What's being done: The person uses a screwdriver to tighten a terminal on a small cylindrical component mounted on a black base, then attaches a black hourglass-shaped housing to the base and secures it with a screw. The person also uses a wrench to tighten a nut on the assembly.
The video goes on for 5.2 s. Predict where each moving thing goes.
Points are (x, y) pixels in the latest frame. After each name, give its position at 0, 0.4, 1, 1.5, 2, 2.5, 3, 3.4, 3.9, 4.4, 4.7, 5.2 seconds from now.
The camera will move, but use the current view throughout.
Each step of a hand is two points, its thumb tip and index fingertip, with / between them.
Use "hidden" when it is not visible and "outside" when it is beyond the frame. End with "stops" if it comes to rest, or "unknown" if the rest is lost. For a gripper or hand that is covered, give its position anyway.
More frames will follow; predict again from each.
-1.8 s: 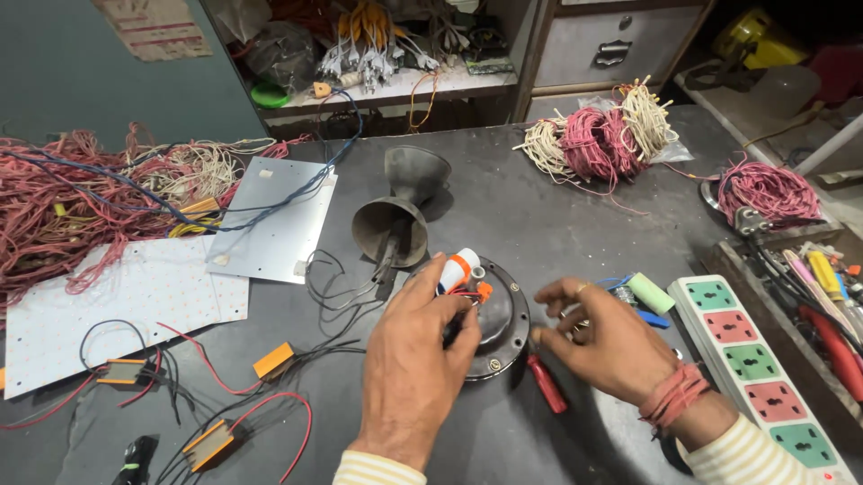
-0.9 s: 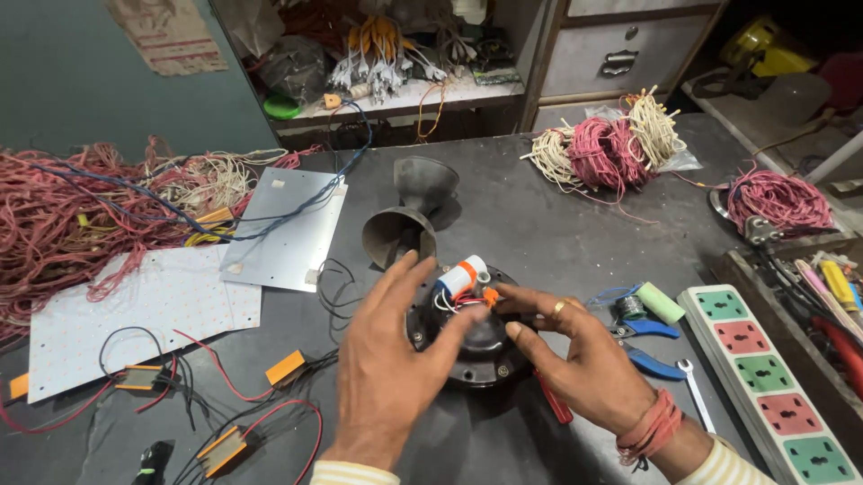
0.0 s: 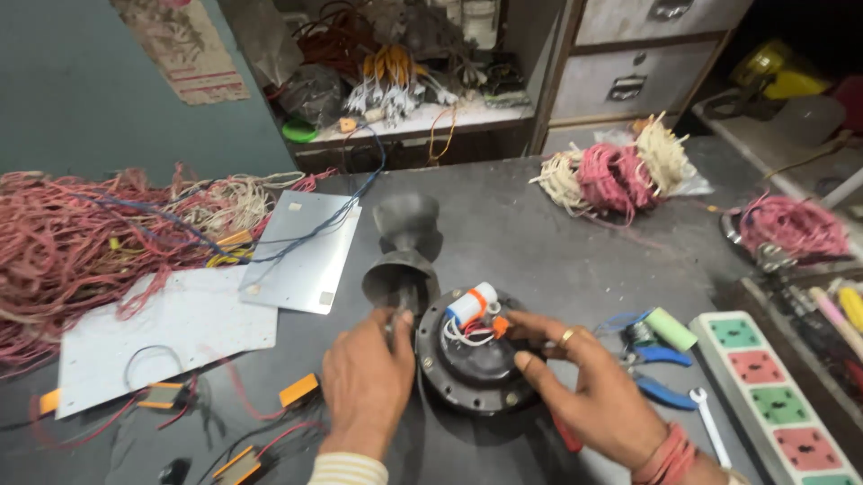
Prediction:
black hourglass-shaped housing with rod: (403, 252) (384, 257) (403, 150) (508, 286) (477, 320) (477, 328) (490, 353) (533, 266) (478, 310) (430, 269) (452, 238) (441, 213)
round black motor base with capacitor: (479, 353) (478, 353) (488, 369) stops
left hand: (404, 318)/(392, 320) (358, 307)/(343, 314) (387, 293)/(433, 288) (427, 361)/(443, 337) (395, 369)/(412, 347) (386, 371)/(394, 342) (400, 322)/(397, 324) (428, 295)/(310, 232) (583, 403)/(490, 289) (523, 357)/(455, 271) (486, 344)/(467, 298) (483, 315)/(465, 272)
right hand: (520, 365)/(508, 317) (517, 365)/(508, 317) (516, 357)/(511, 320) (614, 295)/(575, 264) (615, 301)/(585, 267) (596, 313)/(584, 261) (563, 397)/(531, 369) (572, 346)/(555, 303) (543, 376)/(544, 327) (511, 369)/(500, 349) (523, 343)/(504, 348) (519, 325)/(496, 339)

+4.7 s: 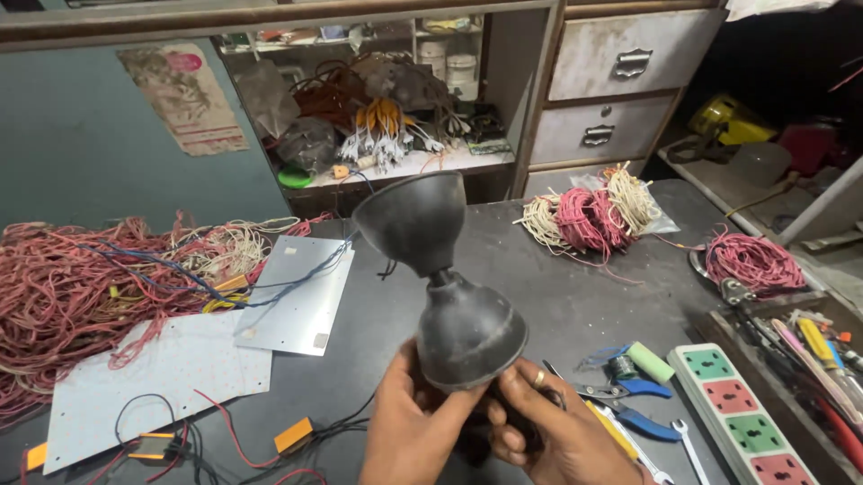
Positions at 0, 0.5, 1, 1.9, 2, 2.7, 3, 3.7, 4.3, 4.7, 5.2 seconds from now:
black hourglass-shaped housing with rod: (442, 279) (431, 256) (378, 228) (458, 227) (458, 226) (474, 259) (480, 250) (448, 252) (460, 261) (437, 264) (408, 267)
left hand: (477, 381)/(457, 336) (474, 352)/(455, 311) (447, 320)/(397, 265) (465, 317)/(421, 241) (466, 315)/(420, 241) (473, 339)/(451, 292) (465, 330)/(462, 325) (458, 338)/(453, 340) (459, 346)/(450, 344) (444, 356)/(429, 347) (432, 357)/(413, 347)
right hand: (512, 379)/(494, 384) (508, 362)/(486, 376) (531, 344)/(509, 339) (494, 362)/(488, 332) (488, 362)/(489, 333) (481, 360)/(482, 344) (481, 363)/(483, 340) (486, 362)/(472, 334) (488, 363)/(477, 340) (511, 350)/(498, 327) outside

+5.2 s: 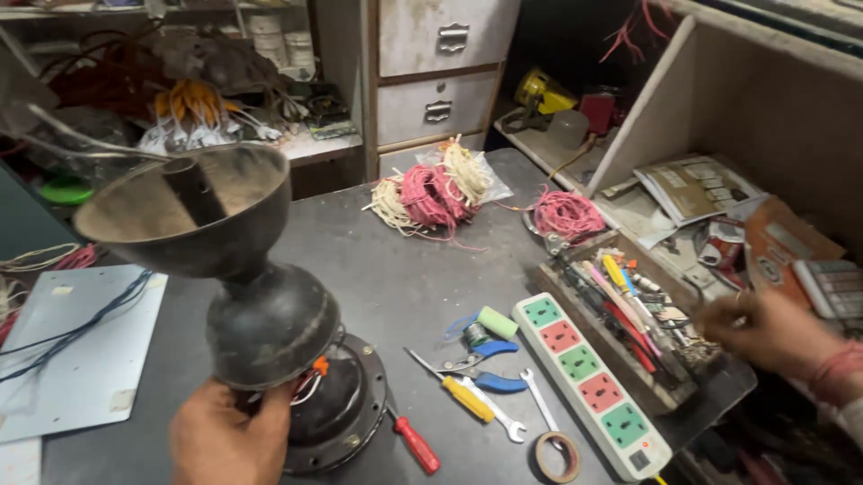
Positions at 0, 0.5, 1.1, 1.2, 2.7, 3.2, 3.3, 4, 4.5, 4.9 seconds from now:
black hourglass-shaped housing with rod: (247, 279) (201, 288) (187, 281) (99, 278) hidden hidden hidden hidden hidden hidden
red-handled soldering iron: (627, 330) (622, 311) (618, 313) (618, 313) (618, 313) (618, 313) (618, 313) (618, 313) (631, 309) (628, 313)
left hand: (293, 373)/(271, 367) (260, 381)/(251, 355) (269, 375)/(252, 345) (257, 348)/(238, 327) unknown
right hand: (683, 322)/(688, 318) (640, 329)/(643, 337) (690, 331)/(692, 327) (681, 309)/(684, 306) (641, 348)/(659, 303) (689, 327)/(676, 326) (682, 351)/(673, 341) (662, 353)/(655, 342) (642, 343)/(644, 332) (599, 360)/(584, 345)

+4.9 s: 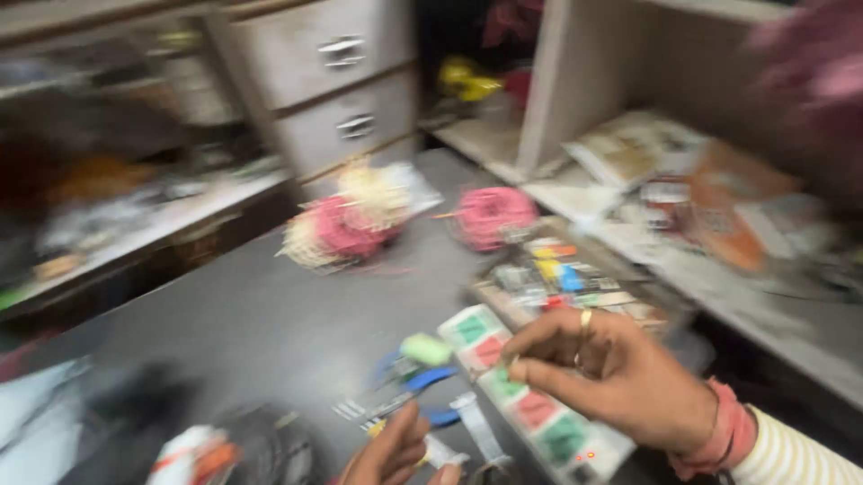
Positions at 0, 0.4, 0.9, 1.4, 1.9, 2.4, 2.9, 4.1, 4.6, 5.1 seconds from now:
black hourglass-shaped housing with rod: hidden (103, 454) (103, 454) (103, 454) (103, 454) (103, 454) (103, 454) (103, 454) (147, 425) (27, 404)
small metal bolt: hidden (333, 458) (334, 450) (333, 460) (337, 463) (341, 467) (328, 476) (329, 449) (342, 432) (339, 428)
left hand: (444, 457)/(405, 407) outside/(307, 455) (301, 475)/(310, 455) (300, 474)/(305, 464) (305, 472)/(308, 465) (308, 475)/(311, 468) (305, 477)/(307, 474) (275, 470)/(272, 469) (169, 484)/outside outside/(132, 457)
right hand: (526, 376)/(511, 360) (366, 458)/(354, 436) (366, 442)/(353, 426) (362, 448)/(348, 440) (369, 452)/(356, 437) (370, 465)/(355, 449) (410, 467)/(405, 449) (356, 473)/(342, 444) (352, 452)/(346, 435) (351, 447)/(347, 430)

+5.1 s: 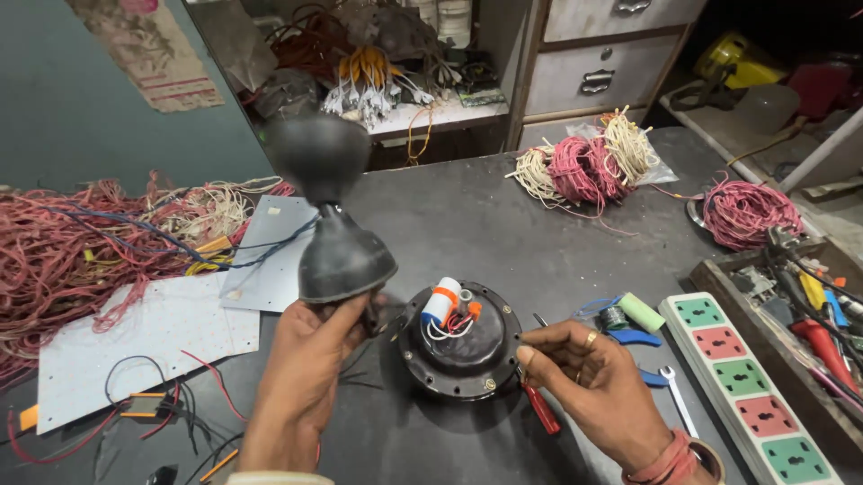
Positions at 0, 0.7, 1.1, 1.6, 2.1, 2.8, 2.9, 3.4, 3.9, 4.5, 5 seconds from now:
black hourglass-shaped housing with rod: (330, 210) (377, 175) (418, 185) (455, 196) (453, 204) (463, 218) (456, 217) (458, 212) (463, 214) (466, 220) (458, 219)
small metal bolt: (519, 341) (519, 339) (517, 338) (519, 336) (516, 341) (510, 350) (510, 349) (486, 309) (484, 309) (475, 311) hidden
left hand: (360, 295)/(367, 282) (445, 255)/(425, 239) (464, 272)/(439, 250) (469, 283)/(453, 265) (464, 286)/(450, 270) (468, 295)/(459, 278) (464, 294)/(453, 274) (467, 290)/(453, 271) (470, 289)/(458, 271) (467, 289)/(449, 271) (459, 289)/(447, 274)
right hand: (528, 361)/(523, 346) (529, 357)/(524, 340) (526, 357)/(521, 339) (529, 354)/(524, 336) (528, 355)/(522, 337) (529, 353)/(526, 340) (528, 350)/(527, 336) (507, 320)/(510, 307) (499, 319)/(504, 305) (482, 322)/(485, 310) (471, 317)/(470, 304)

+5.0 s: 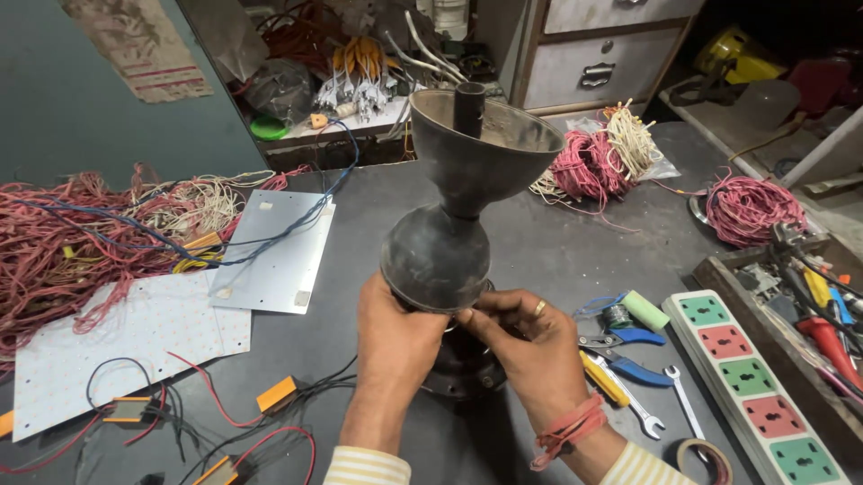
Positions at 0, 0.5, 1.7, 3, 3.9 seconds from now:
black hourglass-shaped housing with rod: (458, 214) (462, 215) (442, 232) (480, 164) (502, 196)
round black motor base with capacitor: (462, 356) (462, 356) (462, 350) (480, 347) (470, 359)
small metal nut: hidden hidden hidden (572, 409) (544, 364)
left hand: (459, 288)/(447, 272) (466, 293)/(448, 270) (426, 309)/(430, 294) (479, 265)/(456, 296) (455, 273)/(443, 315)
right hand: (471, 316)/(470, 303) (475, 311)/(472, 301) (504, 310)/(485, 292) (521, 278)/(500, 271) (543, 375)/(550, 365)

